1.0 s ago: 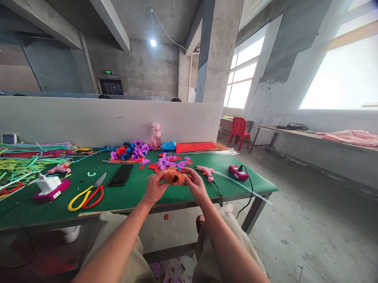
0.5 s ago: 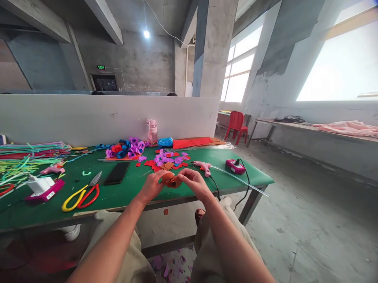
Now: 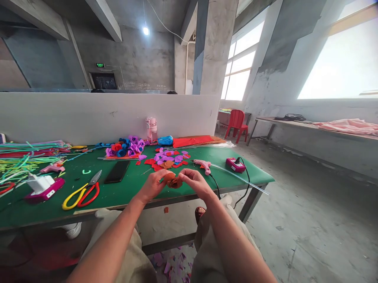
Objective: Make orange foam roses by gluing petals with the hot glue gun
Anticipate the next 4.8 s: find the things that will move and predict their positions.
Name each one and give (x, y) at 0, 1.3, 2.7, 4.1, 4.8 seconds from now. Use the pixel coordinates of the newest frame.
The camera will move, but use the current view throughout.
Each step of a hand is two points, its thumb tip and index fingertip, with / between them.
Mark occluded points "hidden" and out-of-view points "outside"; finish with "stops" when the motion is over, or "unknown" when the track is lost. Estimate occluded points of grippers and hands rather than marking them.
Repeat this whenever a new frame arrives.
orange foam rose on a stem: (174, 182) (162, 166) (171, 174) (173, 174) (169, 168)
left hand: (172, 178)/(175, 176) (166, 170)/(162, 172) (169, 178)/(169, 180) (169, 179)/(170, 181) (170, 176)/(167, 178)
right hand: (180, 174)/(180, 181) (175, 169)/(174, 173) (179, 171)/(175, 171) (179, 171)/(178, 174) (183, 167)/(184, 171)

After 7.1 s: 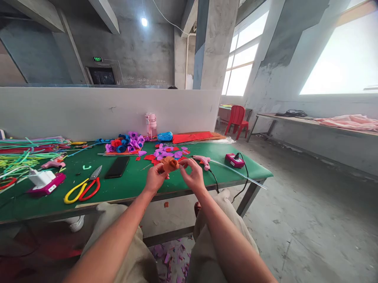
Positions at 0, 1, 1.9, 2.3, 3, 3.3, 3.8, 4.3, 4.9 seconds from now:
right hand: (181, 166)/(179, 166) (175, 167)/(175, 170) (171, 174)/(171, 168) (174, 170)/(173, 168) (182, 163)/(181, 166) (179, 165)/(179, 168) (180, 167)/(180, 170) (179, 168)/(181, 170) (181, 169)/(183, 173)

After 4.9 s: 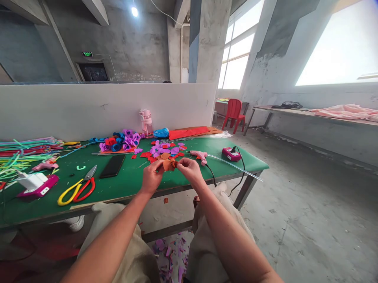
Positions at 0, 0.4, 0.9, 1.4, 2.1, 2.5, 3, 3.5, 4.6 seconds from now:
left hand: (166, 167)/(168, 164) (170, 169)/(169, 170) (170, 178)/(168, 181) (171, 179)/(168, 181) (171, 177)/(166, 180) (172, 178)/(167, 181) (171, 178)/(169, 181) (171, 180)/(169, 183) (167, 167)/(170, 166)
right hand: (177, 165)/(179, 169) (188, 153)/(189, 160) (177, 165)/(177, 166) (178, 168)/(176, 169) (179, 168)/(177, 170) (177, 167)/(176, 170) (179, 163)/(177, 167) (179, 167)/(179, 169) (176, 161)/(172, 164)

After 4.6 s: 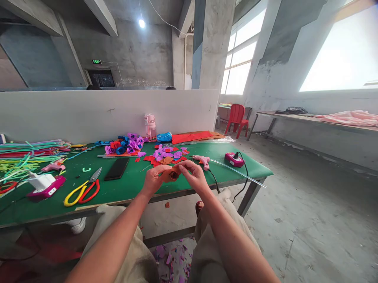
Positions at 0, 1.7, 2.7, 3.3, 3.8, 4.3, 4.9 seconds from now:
orange foam rose on a stem: (172, 175) (169, 166) (167, 164) (168, 166) (169, 164) (171, 166) (171, 167)
right hand: (179, 166)/(175, 168) (175, 165)/(175, 171) (180, 161)/(181, 159) (174, 167)/(175, 170) (177, 165)/(177, 169) (177, 165)/(179, 170) (181, 163)/(182, 169)

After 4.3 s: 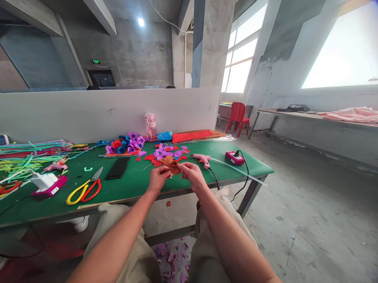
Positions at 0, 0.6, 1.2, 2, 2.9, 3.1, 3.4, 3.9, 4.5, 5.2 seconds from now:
orange foam rose on a stem: (171, 164) (171, 166) (167, 159) (166, 163) (167, 163) (166, 163) (165, 164) (161, 163) (166, 166) (166, 165)
right hand: (177, 164)/(180, 169) (181, 162)/(182, 168) (179, 164)/(178, 167) (169, 171)/(168, 168) (167, 173)/(167, 169) (166, 174)/(165, 170) (166, 172)/(166, 169) (171, 169)/(170, 170) (168, 173)/(168, 168) (171, 172)/(167, 167)

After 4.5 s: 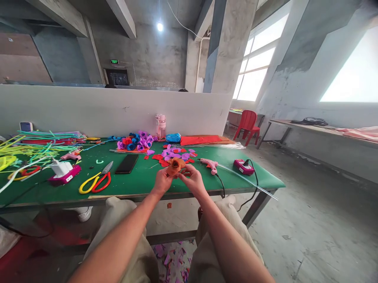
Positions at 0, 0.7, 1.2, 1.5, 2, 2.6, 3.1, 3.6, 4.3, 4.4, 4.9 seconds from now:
orange foam rose on a stem: (175, 167) (175, 165) (155, 146) (156, 139) (158, 147) (160, 147) (171, 152) (170, 157) (170, 159) stops
orange foam petal: hidden hidden (174, 161) (174, 161) (174, 161) (170, 161) (172, 170) (170, 173) (171, 175) (171, 177) (170, 179)
pink hot glue gun: (210, 164) (210, 164) (210, 164) (210, 164) (210, 164) (210, 164) (211, 163) (212, 167) (204, 157) (200, 160) (186, 171)
left hand: (179, 172)/(179, 174) (177, 170)/(178, 171) (159, 150)/(158, 155) (160, 147)/(158, 150) (163, 153)/(161, 156) (168, 154)/(168, 156) (175, 163)/(172, 165) (172, 167)/(170, 168) (170, 169)/(170, 170) (169, 171)/(169, 171) (168, 173)/(169, 173)
right hand: (177, 174)/(177, 169) (180, 173)/(176, 168) (179, 167)/(177, 169) (180, 156)/(178, 157) (178, 159)/(173, 161) (171, 158)/(173, 159) (212, 161)/(214, 163) (214, 170)/(215, 171) (201, 158)/(197, 161) (196, 160)/(193, 163) (182, 171)/(185, 178)

